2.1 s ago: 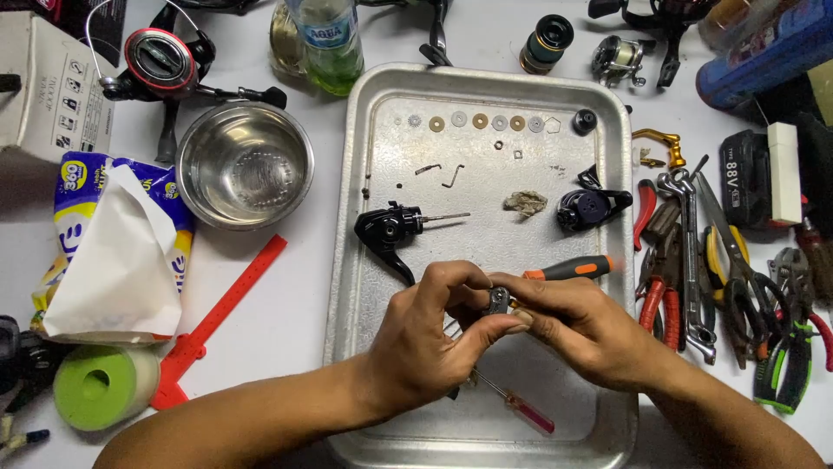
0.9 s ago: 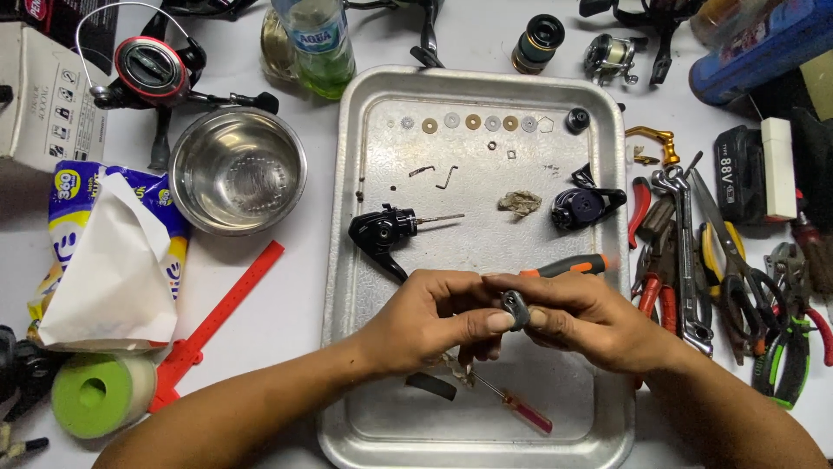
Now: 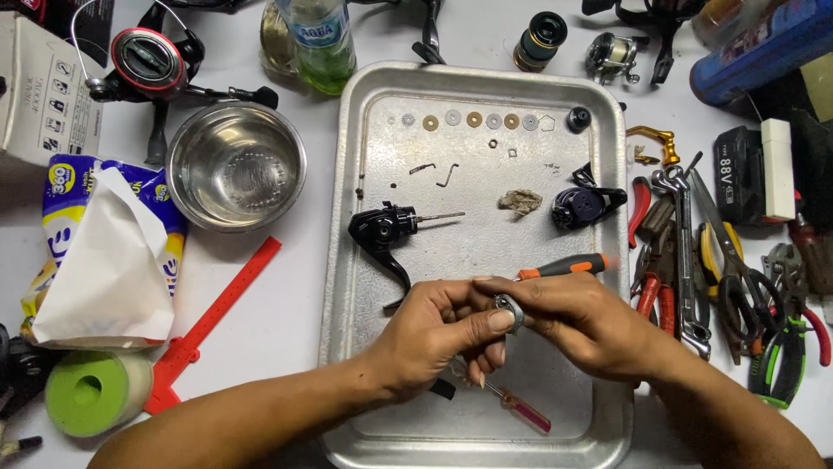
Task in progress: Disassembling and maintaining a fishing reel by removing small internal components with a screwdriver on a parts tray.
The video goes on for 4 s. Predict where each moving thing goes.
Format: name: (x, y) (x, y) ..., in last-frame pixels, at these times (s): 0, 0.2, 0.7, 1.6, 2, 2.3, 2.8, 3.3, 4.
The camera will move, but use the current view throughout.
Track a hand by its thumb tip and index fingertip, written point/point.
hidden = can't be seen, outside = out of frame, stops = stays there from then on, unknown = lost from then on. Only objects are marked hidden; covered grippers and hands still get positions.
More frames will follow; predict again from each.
right hand: (521, 320)/(483, 280) (529, 311)/(482, 270) (525, 329)/(484, 279) (510, 312)/(496, 272) (520, 309)/(518, 289) (513, 318)/(513, 291) (525, 321)/(514, 301) (524, 323)/(510, 311) (538, 314)/(516, 307)

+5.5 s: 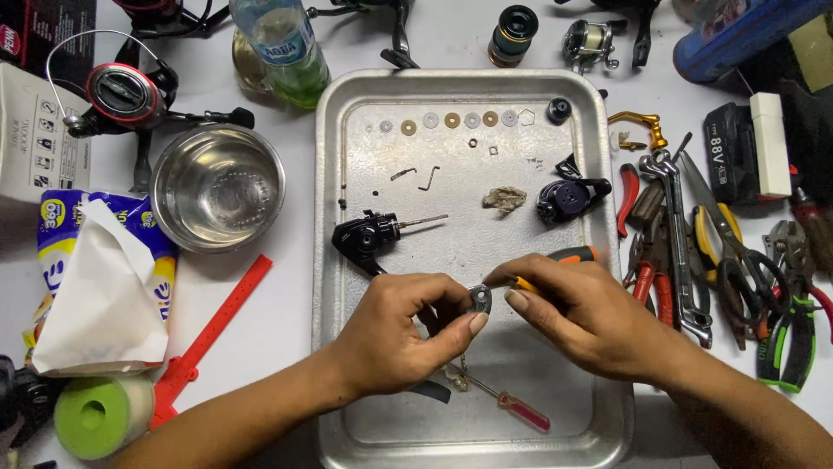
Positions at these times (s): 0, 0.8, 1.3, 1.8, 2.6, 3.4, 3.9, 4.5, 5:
small gray metal reel component: (480, 301) (480, 303) (486, 314) (491, 318) (477, 299) (455, 267) (459, 276) (464, 284) (465, 283)
yellow and white screwdriver: (526, 285) (531, 287) (534, 296) (546, 298) (544, 334) (532, 305) (525, 289) (519, 295) (515, 300)
left hand: (481, 319)/(472, 318) (480, 320)/(469, 322) (490, 334)/(475, 338) (482, 328)/(471, 335) (474, 311)/(483, 289) (452, 277)/(457, 255) (455, 283)/(459, 262) (466, 296)/(464, 274) (472, 297)/(473, 274)
right hand: (510, 298)/(489, 286) (514, 297)/(490, 324) (504, 310)/(477, 308) (505, 319)/(498, 320) (506, 304)/(487, 298) (511, 290)/(470, 254) (511, 292)/(485, 273) (510, 308)/(489, 283) (506, 311)/(478, 268)

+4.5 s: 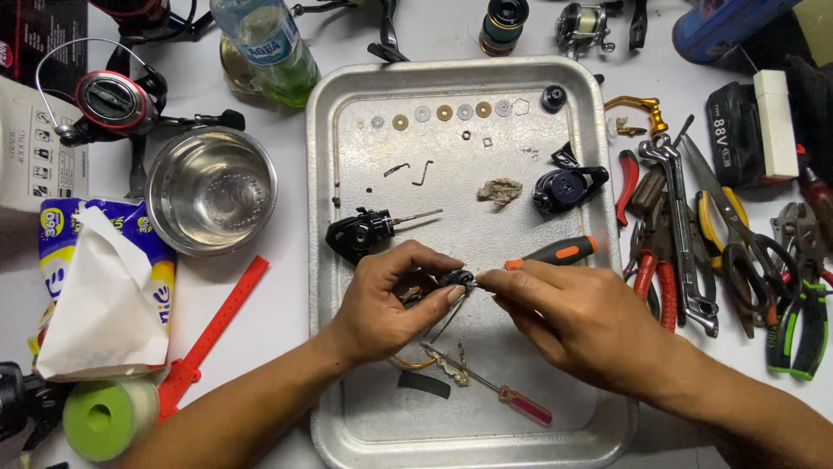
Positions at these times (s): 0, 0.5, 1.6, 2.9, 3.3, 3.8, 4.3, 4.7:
small gray metal reel component: (457, 280) (458, 279) (459, 277) (458, 278) (461, 275) (450, 264) stops
yellow and white screwdriver: (513, 289) (509, 295) (475, 280) (488, 302) (494, 294) (503, 282) (491, 282) (489, 281)
left hand: (459, 292)/(457, 269) (465, 293)/(465, 270) (456, 289)/(465, 264) (458, 291)/(468, 263) (463, 289)/(471, 265) (450, 269)/(459, 260) (457, 273)/(454, 261) (446, 265)/(464, 249)
right hand: (505, 303)/(482, 278) (501, 306)/(471, 263) (504, 283)/(479, 266) (503, 319)/(473, 289) (506, 308)/(478, 278) (511, 285)/(467, 257) (514, 286)/(493, 277) (508, 297)/(497, 281)

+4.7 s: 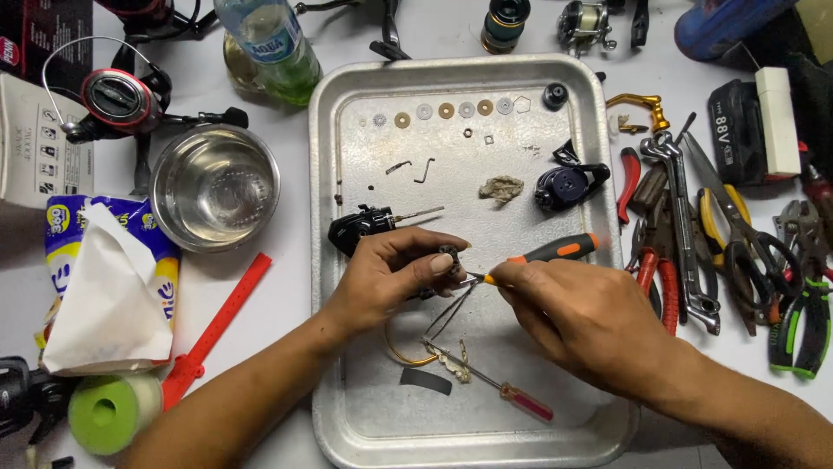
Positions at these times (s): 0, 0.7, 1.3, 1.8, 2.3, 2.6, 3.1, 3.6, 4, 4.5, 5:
small gray metal reel component: (448, 261) (451, 273) (451, 271) (458, 279) stops
yellow and white screwdriver: (491, 279) (509, 286) (513, 283) (492, 293) (487, 296) (489, 294) (527, 293) (505, 302) (493, 297) stops
left hand: (448, 262)/(466, 246) (455, 277)/(464, 267) (449, 276)/(463, 256) (455, 288)/(472, 264) (453, 288)/(472, 267) (453, 288)/(473, 267) (441, 279)/(461, 257) (450, 290)/(459, 261) (452, 292)/(455, 263) (448, 287)/(453, 265) (452, 292)/(457, 266)
right hand: (509, 295)/(499, 279) (512, 291)/(489, 277) (515, 291)/(499, 266) (508, 305)/(492, 286) (503, 311)/(490, 286) (507, 310)/(489, 287) (519, 299)/(506, 275) (503, 312)/(485, 291) (495, 306)/(479, 289) (493, 299)/(472, 290) (492, 302)/(470, 290)

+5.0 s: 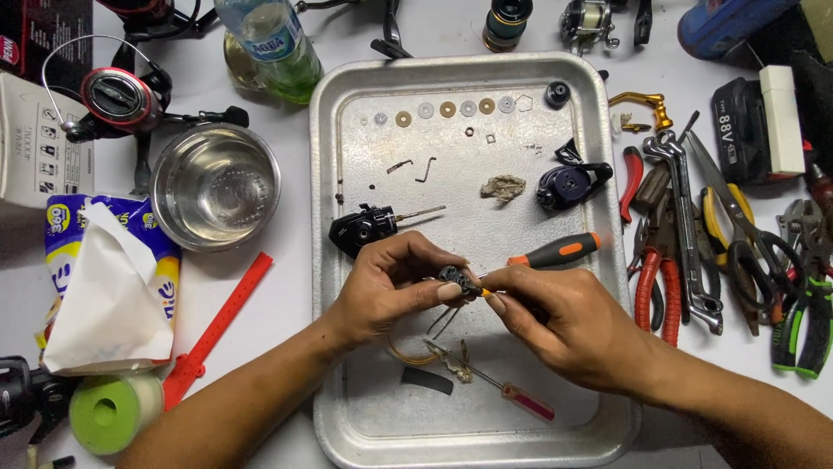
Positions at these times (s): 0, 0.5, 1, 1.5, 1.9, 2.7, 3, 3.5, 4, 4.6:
small gray metal reel component: (456, 279) (458, 282) (461, 284) (460, 276) (458, 275) (472, 290) (472, 296) (471, 293) (465, 290) (461, 286)
yellow and white screwdriver: (489, 294) (488, 292) (487, 292) (488, 288) (507, 269) (527, 293) (525, 288) (525, 283) (522, 256) (667, 322)
left hand: (454, 292)/(459, 266) (456, 295)/(455, 268) (459, 299)/(457, 274) (453, 288)/(455, 265) (460, 291)/(459, 264) (469, 306)/(467, 278) (477, 322)/(476, 282) (475, 311)/(472, 276) (468, 306)/(467, 280) (459, 288)/(459, 295)
right hand: (494, 302)/(471, 289) (493, 299)/(475, 289) (490, 295)/(473, 307) (493, 294)/(476, 293) (511, 276)/(496, 276) (492, 303)/(484, 305) (496, 301)/(487, 302) (500, 297)/(485, 303) (537, 271)/(540, 261) (542, 294)/(529, 273)

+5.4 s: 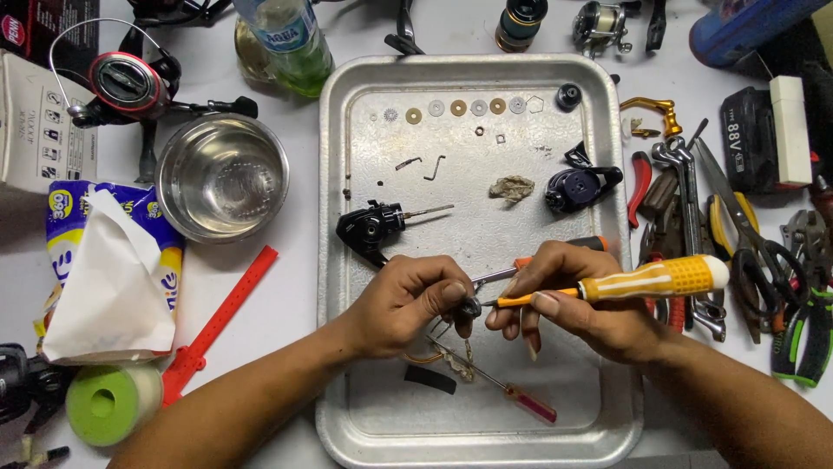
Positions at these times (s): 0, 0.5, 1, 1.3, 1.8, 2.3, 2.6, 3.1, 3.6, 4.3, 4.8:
small gray metal reel component: (469, 307) (470, 312) (464, 302) (460, 305) (461, 308) (462, 313) (456, 299) (459, 297) (465, 296) (472, 286) (462, 297)
yellow and white screwdriver: (622, 285) (608, 276) (616, 305) (603, 291) (601, 298) (610, 310) (588, 388) (605, 338) (609, 368) (585, 389) (593, 394)
left hand: (463, 291)/(471, 305) (469, 290)/(474, 316) (460, 275)/(466, 307) (458, 276)/(464, 308) (458, 279)/(465, 307) (461, 285)/(468, 312) (449, 277)/(456, 303) (453, 279)/(455, 297) (464, 280)/(452, 303) (473, 316)/(479, 259) (484, 329)/(483, 280)
right hand: (540, 303)/(524, 295) (524, 299)/(507, 304) (531, 309)/(507, 303) (533, 305)/(508, 303) (523, 309)/(500, 303) (523, 320)/(501, 309) (498, 339)/(488, 325) (517, 321)/(499, 308) (515, 327)/(504, 317) (511, 334)/(494, 310) (516, 340)/(500, 315)

